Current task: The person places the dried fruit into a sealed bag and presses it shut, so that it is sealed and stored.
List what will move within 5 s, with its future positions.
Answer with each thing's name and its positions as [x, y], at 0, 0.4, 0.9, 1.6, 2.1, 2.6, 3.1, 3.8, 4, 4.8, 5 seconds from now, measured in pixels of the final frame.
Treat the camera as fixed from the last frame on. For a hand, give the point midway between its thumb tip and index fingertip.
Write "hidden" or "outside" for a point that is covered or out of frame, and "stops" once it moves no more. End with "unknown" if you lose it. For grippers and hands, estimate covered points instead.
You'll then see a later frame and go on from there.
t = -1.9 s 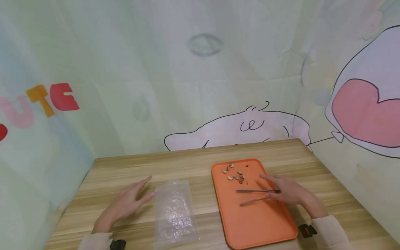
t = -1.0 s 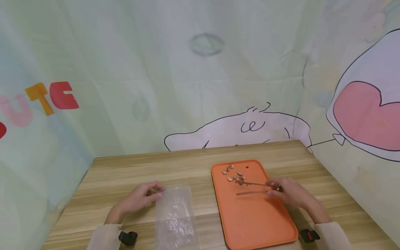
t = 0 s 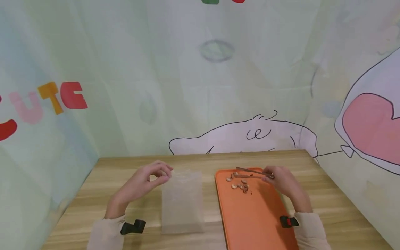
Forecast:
clear zip bag: [182, 202] [185, 196] [185, 192] [195, 189] [192, 191] [192, 190] [192, 189] [192, 188] [192, 188] [196, 191] [197, 190]
metal tongs: [255, 174] [254, 174] [246, 164] [232, 164] [249, 164] [251, 173] [251, 171] [251, 174] [251, 173] [229, 167] [240, 161]
dried fruit piece: [236, 174] [235, 173] [222, 161] [194, 211] [195, 212] [195, 211] [195, 210] [195, 210] [195, 210] hidden hidden
dried fruit piece: [232, 176] [232, 176] [232, 176] [232, 176] [232, 176] [232, 176] [232, 176] [234, 174] [233, 173] [205, 200] [195, 210]
left hand: [163, 177] [165, 176] [166, 174] [175, 176] [173, 177] [172, 177] [171, 177] [172, 177] [172, 177] [177, 180] [176, 179]
right hand: [254, 175] [253, 176] [247, 167] [234, 167] [248, 167] [250, 175] [250, 172] [250, 175] [250, 174] [235, 169] [243, 165]

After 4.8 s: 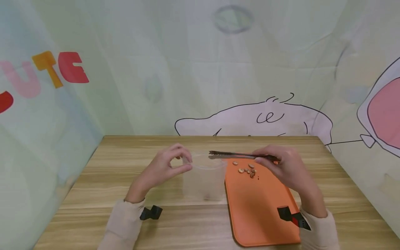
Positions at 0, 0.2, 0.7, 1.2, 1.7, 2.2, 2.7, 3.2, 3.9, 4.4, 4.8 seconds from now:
metal tongs: [241, 156] [252, 149] [259, 160] [255, 162] [252, 146] [251, 149] [261, 165] [261, 165] [240, 155] [263, 150] [271, 164]
dried fruit piece: [212, 187] [202, 196] [194, 192] [194, 192] hidden hidden hidden hidden hidden hidden hidden
dried fruit piece: [235, 163] [235, 163] [235, 163] [234, 162] [221, 139] hidden hidden hidden hidden hidden hidden
dried fruit piece: [241, 170] [241, 170] [241, 170] [241, 170] [241, 170] [241, 170] [241, 170] [240, 164] [208, 152] hidden hidden
right hand: [247, 157] [255, 153] [259, 162] [255, 162] [255, 151] [253, 154] [261, 166] [262, 164] [245, 157] [264, 154] [270, 166]

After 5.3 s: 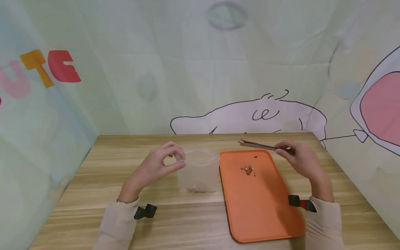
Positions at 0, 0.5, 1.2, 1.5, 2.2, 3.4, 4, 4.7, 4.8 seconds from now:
metal tongs: [265, 147] [236, 152] [267, 160] [265, 166] [255, 142] [272, 159] [269, 157] [240, 151] [248, 148]
dried fruit piece: [241, 142] [203, 157] hidden hidden hidden hidden hidden hidden hidden
dried fruit piece: [244, 168] [244, 168] [244, 168] [245, 167] [223, 138] hidden hidden hidden hidden
dried fruit piece: [250, 167] [250, 167] [250, 167] [250, 167] [250, 167] [250, 167] [247, 155] hidden hidden
right hand: [266, 150] [241, 153] [267, 162] [266, 166] [258, 146] [272, 162] [270, 158] [244, 153] [251, 152]

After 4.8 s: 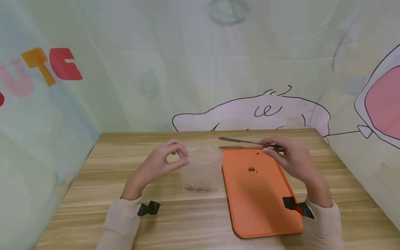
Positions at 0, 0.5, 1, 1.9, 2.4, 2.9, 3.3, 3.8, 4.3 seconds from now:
metal tongs: [250, 144] [276, 155] [274, 167] [242, 152] [268, 140] [279, 158] [276, 171] [276, 175] [276, 175]
dark dried fruit piece: [251, 169] [251, 169] [251, 168] [209, 153] hidden hidden hidden hidden hidden
right hand: [253, 148] [276, 157] [273, 167] [246, 152] [269, 144] [277, 157] [272, 168] [265, 161] [217, 161]

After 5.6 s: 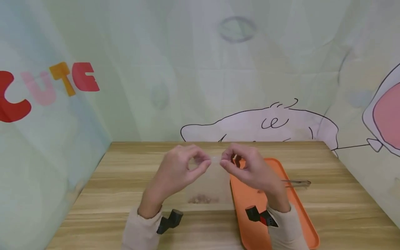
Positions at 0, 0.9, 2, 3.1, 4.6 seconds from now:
left hand: [201, 161] [201, 165] [200, 165] [200, 174] [192, 165]
right hand: [215, 163] [208, 167] [206, 169] [227, 168] [234, 163]

